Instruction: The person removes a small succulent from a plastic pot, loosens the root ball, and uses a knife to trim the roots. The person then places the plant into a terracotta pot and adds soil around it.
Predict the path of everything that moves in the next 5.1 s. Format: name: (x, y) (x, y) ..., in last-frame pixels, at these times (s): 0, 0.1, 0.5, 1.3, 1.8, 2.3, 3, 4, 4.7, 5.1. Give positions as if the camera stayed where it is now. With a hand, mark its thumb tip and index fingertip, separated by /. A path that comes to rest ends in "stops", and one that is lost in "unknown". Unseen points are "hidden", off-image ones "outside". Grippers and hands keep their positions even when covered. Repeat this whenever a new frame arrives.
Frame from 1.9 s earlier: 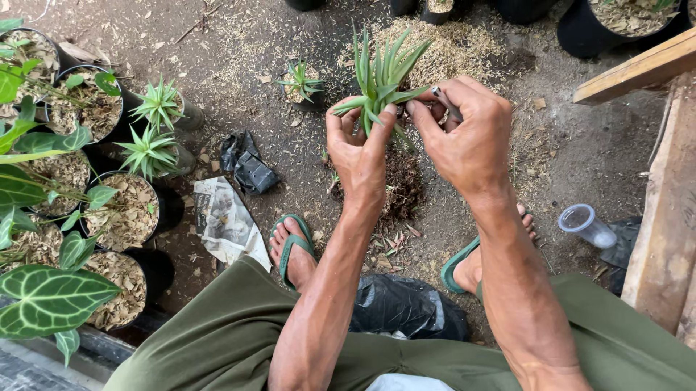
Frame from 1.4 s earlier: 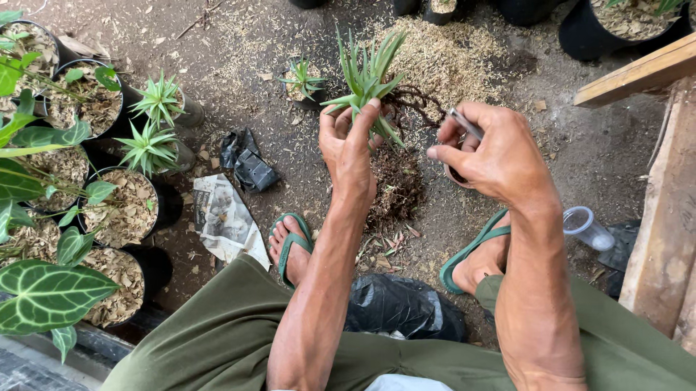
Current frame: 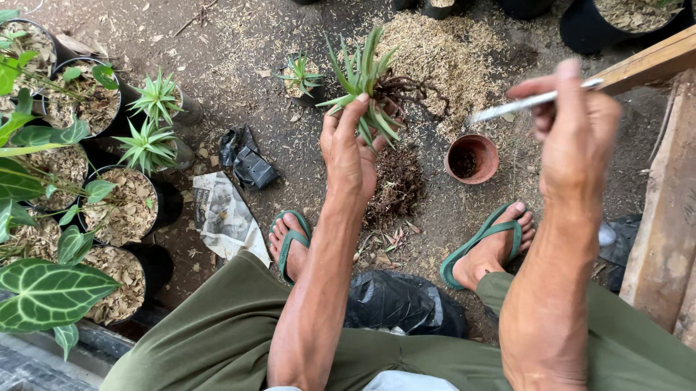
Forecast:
spiky green succulent with bare roots: (364, 87) (365, 87) (367, 90) (385, 95) (394, 98) (400, 101) (403, 100) (375, 90) (374, 89) (381, 90)
thin metal knife: (535, 101) (555, 89) (483, 119) hidden hidden hidden hidden hidden hidden hidden
left hand: (360, 102)/(356, 99) (358, 100)/(359, 99) (357, 101)/(365, 98) (368, 104)/(380, 104) (377, 106)/(393, 103) (386, 109)/(392, 109) (388, 110)/(397, 108) (362, 103)/(368, 102) (362, 102)/(373, 98) (367, 102)/(374, 99)
right hand: (564, 68)/(518, 101) (583, 75)/(542, 88) (489, 123)/(469, 99) (435, 128)/(430, 104) (436, 127)/(433, 106) (440, 130)/(434, 106) (444, 127)/(438, 102) (456, 171)/(431, 151) (447, 191)/(440, 181) (448, 151)/(436, 131)

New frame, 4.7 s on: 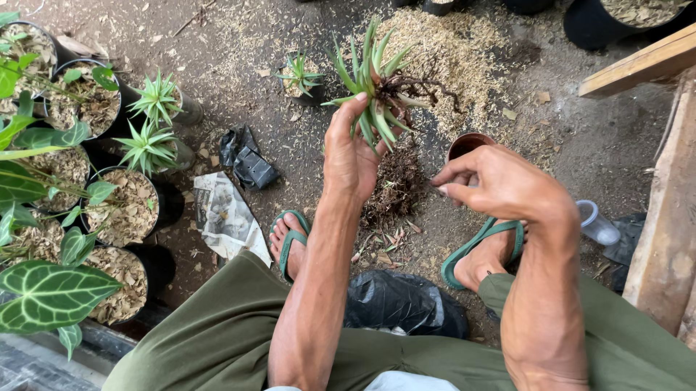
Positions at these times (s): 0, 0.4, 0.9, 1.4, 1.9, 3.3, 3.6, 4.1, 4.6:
spiky green succulent with bare roots: (373, 87) (379, 88) (396, 94) (401, 95) (401, 96) (405, 96) (403, 94) (400, 88) (379, 82)
left hand: (360, 101)/(372, 96) (365, 101)/(373, 97) (385, 106)/(384, 98) (387, 108)/(391, 97) (385, 107)/(392, 101) (388, 108)/(395, 101) (388, 106)/(396, 99) (386, 102)/(393, 96) (363, 96)/(378, 88)
right hand: (448, 190)/(441, 179) (448, 149)/(435, 128) (437, 122)/(438, 94) (440, 125)/(439, 98) (442, 122)/(434, 98) (442, 125)/(433, 101) (445, 123)/(434, 101) (452, 114)/(441, 93) (439, 166)/(425, 151)

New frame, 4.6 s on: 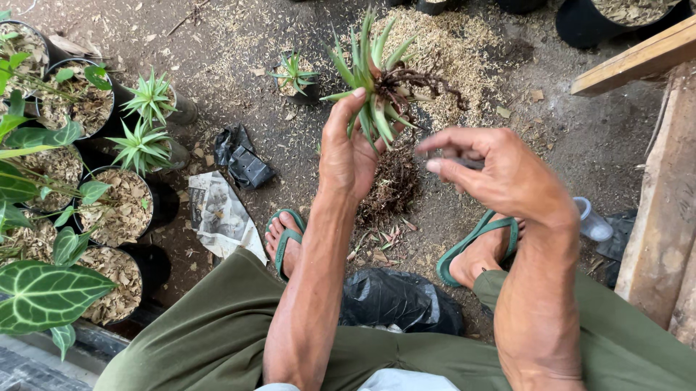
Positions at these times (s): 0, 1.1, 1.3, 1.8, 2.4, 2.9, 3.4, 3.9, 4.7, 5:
spiky green succulent with bare roots: (373, 83) (402, 95) (401, 95) (403, 96) (403, 95) (403, 97) (403, 96) (374, 83) (388, 95) (388, 93)
thin metal knife: (465, 163) hidden hidden hidden hidden hidden hidden (494, 141) (473, 135) (491, 124)
left hand: (357, 96)/(372, 88) (392, 108)/(386, 103) (391, 108)/(389, 103) (392, 109)/(389, 104) (391, 108)/(392, 103) (393, 109)/(394, 102) (391, 108)/(394, 103) (359, 96)/(362, 92) (375, 125)/(363, 61) (376, 125)/(364, 62)
right hand: (433, 165)/(419, 151) (434, 121)/(434, 93) (435, 119)/(433, 98) (439, 115)/(435, 95) (437, 123)/(435, 97) (436, 118)/(434, 102) (441, 115)/(435, 95) (455, 147)/(445, 127) (443, 133)/(428, 113) (449, 121)/(445, 109)

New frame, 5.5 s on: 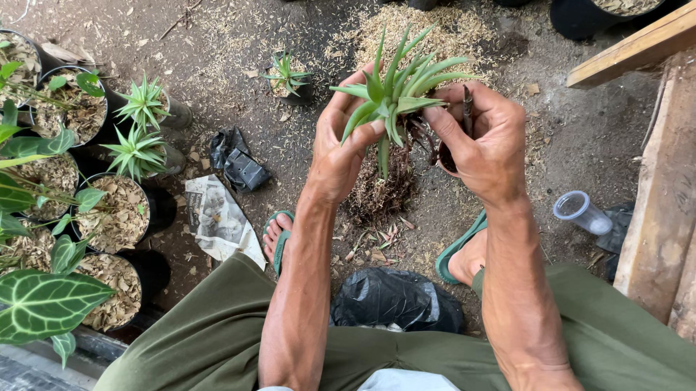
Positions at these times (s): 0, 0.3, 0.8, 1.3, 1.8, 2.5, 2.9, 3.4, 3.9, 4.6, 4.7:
spiky green succulent with bare roots: (394, 98) (394, 98) (362, 79) (348, 76) (351, 77) (344, 66) (348, 70) (369, 83) (393, 95) stops
thin metal knife: (468, 112) (468, 113) (474, 122) (474, 137) (484, 134) (420, 151) (420, 155) (491, 124) (480, 132) stops
left hand: (380, 127)/(370, 65) (378, 126)/(368, 68) (353, 100)/(350, 71) (337, 95)/(340, 79) (328, 97)/(343, 79) (319, 88)/(331, 70) (323, 90)/(337, 72) (354, 113)/(350, 60) (390, 129)/(373, 64) (387, 122)/(373, 64) (388, 123)/(374, 68)
right hand: (431, 110)/(431, 101) (437, 114)/(437, 107) (448, 120)/(428, 117) (438, 124)/(435, 110) (452, 111)/(447, 118) (392, 164)/(386, 159) (396, 157)/(393, 162) (466, 97)/(458, 99) (428, 109)/(432, 96) (413, 132)/(422, 107) (409, 126)/(422, 105)

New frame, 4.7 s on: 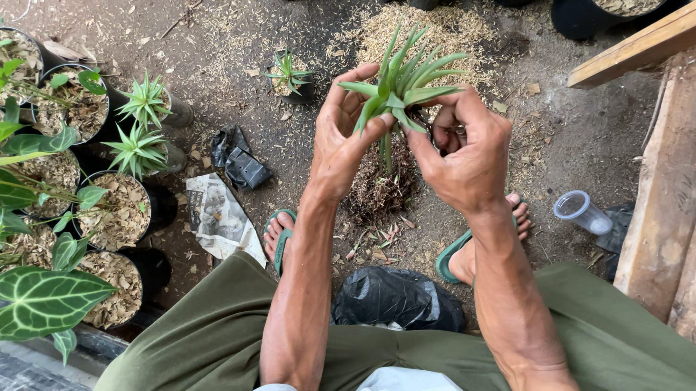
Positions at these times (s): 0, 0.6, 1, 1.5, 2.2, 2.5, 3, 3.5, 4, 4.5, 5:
spiky green succulent with bare roots: (397, 93) (397, 94) (391, 96) (395, 96) (382, 92) (387, 95) (394, 97) (389, 93) (390, 95) (394, 95) (398, 97)
thin metal knife: (482, 127) (483, 124) hidden hidden hidden hidden hidden (477, 130) (467, 133) (466, 133) (465, 128)
left hand: (389, 121)/(375, 66) (392, 121)/(376, 70) (380, 118)/(373, 71) (387, 125)/(371, 66) (371, 119)/(362, 66) (373, 120)/(367, 68) (386, 127)/(370, 67) (382, 122)/(363, 65) (379, 123)/(368, 65) (380, 124)/(367, 68) (392, 126)/(374, 67)
right hand: (410, 124)/(423, 103) (444, 105)/(446, 111) (422, 120)/(426, 109) (424, 114)/(424, 110) (439, 115)/(438, 111) (419, 119)/(424, 103) (419, 121)/(426, 114) (435, 118)/(435, 122) (419, 119)/(421, 117) (427, 126)/(426, 120) (421, 121)/(419, 117)

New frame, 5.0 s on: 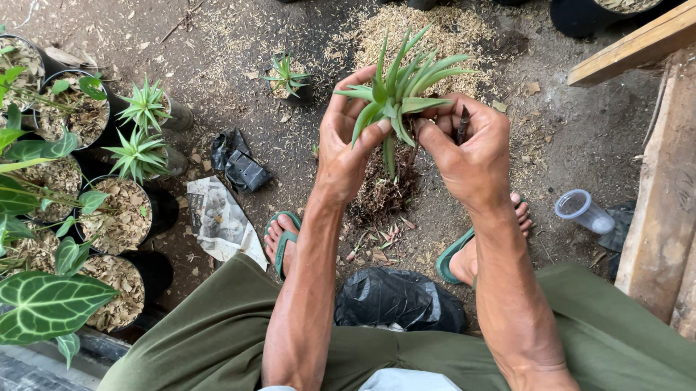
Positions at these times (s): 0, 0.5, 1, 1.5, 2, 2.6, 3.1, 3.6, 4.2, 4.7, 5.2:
spiky green succulent with bare roots: (395, 98) (379, 94) (384, 93) (412, 88) (401, 88) (393, 84) (389, 87) stops
thin metal knife: (462, 127) (497, 115) (481, 130) (466, 137) (469, 126) (450, 130) (434, 133) hidden hidden hidden hidden
left hand: (388, 127)/(370, 68) (371, 109)/(364, 89) (379, 111)/(358, 83) (411, 125)/(371, 67) (401, 112)/(377, 85) (396, 111)/(371, 85) (390, 110)/(372, 94) (396, 117)/(369, 91) stops
right hand: (417, 121)/(416, 117) (456, 101)/(456, 108) (437, 114)/(432, 93) (444, 99)/(440, 87) (428, 100)/(426, 86) (405, 128)/(410, 118) (410, 122)/(417, 116) (405, 124)/(402, 108) (406, 124)/(411, 109) (410, 123)/(411, 98) (417, 119)/(409, 99)

